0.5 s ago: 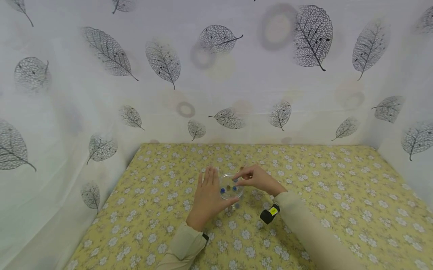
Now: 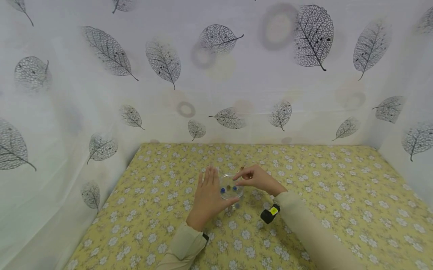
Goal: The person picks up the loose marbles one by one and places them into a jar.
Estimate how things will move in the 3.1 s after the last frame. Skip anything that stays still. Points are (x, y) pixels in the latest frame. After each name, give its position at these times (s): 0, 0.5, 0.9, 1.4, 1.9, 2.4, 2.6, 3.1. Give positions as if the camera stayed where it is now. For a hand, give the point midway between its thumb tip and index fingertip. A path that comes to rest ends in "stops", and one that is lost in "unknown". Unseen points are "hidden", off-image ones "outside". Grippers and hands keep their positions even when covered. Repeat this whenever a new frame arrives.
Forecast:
right hand: (235, 181) (244, 157) (238, 168) (239, 171) (242, 170) (248, 171) (248, 170) (242, 173)

